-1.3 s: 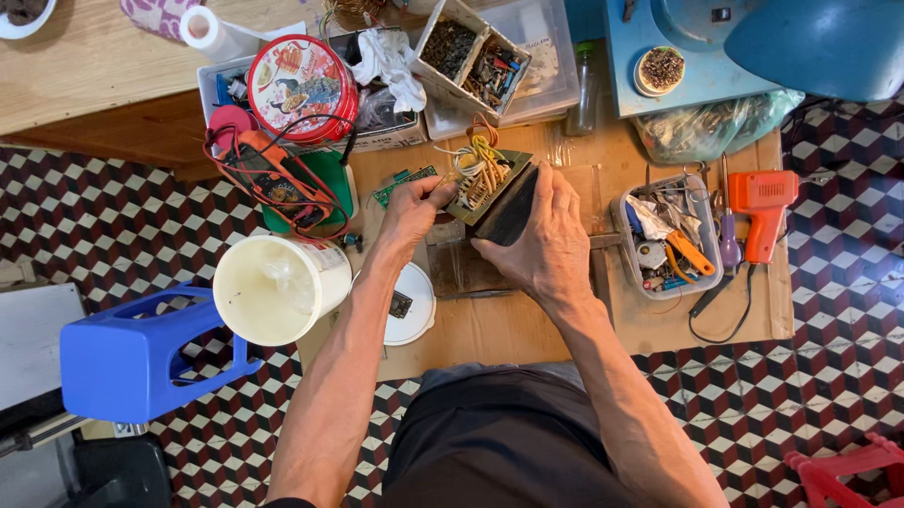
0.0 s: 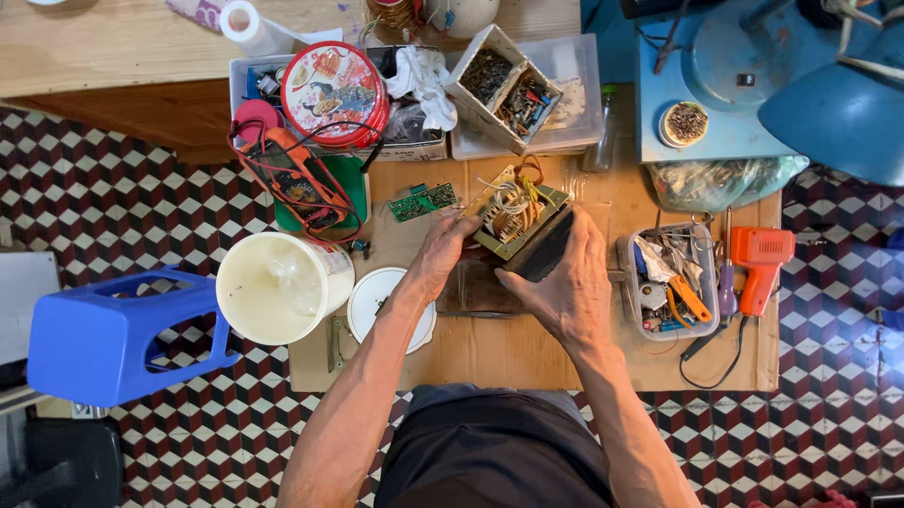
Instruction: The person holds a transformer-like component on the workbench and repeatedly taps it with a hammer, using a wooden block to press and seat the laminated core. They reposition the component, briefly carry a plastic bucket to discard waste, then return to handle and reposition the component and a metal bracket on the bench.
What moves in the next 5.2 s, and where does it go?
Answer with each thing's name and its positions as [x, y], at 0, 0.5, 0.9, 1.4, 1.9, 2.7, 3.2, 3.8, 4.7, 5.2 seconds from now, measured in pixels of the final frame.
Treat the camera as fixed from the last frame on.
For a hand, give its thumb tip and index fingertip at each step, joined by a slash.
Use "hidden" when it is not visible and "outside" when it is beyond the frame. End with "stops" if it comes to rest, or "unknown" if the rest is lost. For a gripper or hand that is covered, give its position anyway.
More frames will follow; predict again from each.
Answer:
transformer with wires: [525, 226] [541, 217] [541, 219] [537, 221] [534, 219] [560, 196] [546, 196] [547, 197] [549, 204] [549, 204]
left hand: [477, 217]/[491, 211] [492, 220]/[498, 206] [492, 224]/[502, 208] [490, 225]/[503, 204] [490, 220]/[502, 203] [504, 213]/[518, 204] [438, 262]/[419, 247] [379, 325]/[353, 317] [341, 339]/[333, 340] [371, 334]/[347, 324]
right hand: [504, 278]/[577, 206] [514, 266]/[586, 190] [516, 267]/[592, 191] [511, 272]/[593, 190] [513, 271]/[580, 186] [539, 233]/[590, 151] [533, 232]/[584, 159] [530, 224]/[587, 145] [504, 355]/[527, 307] [485, 354]/[498, 313]

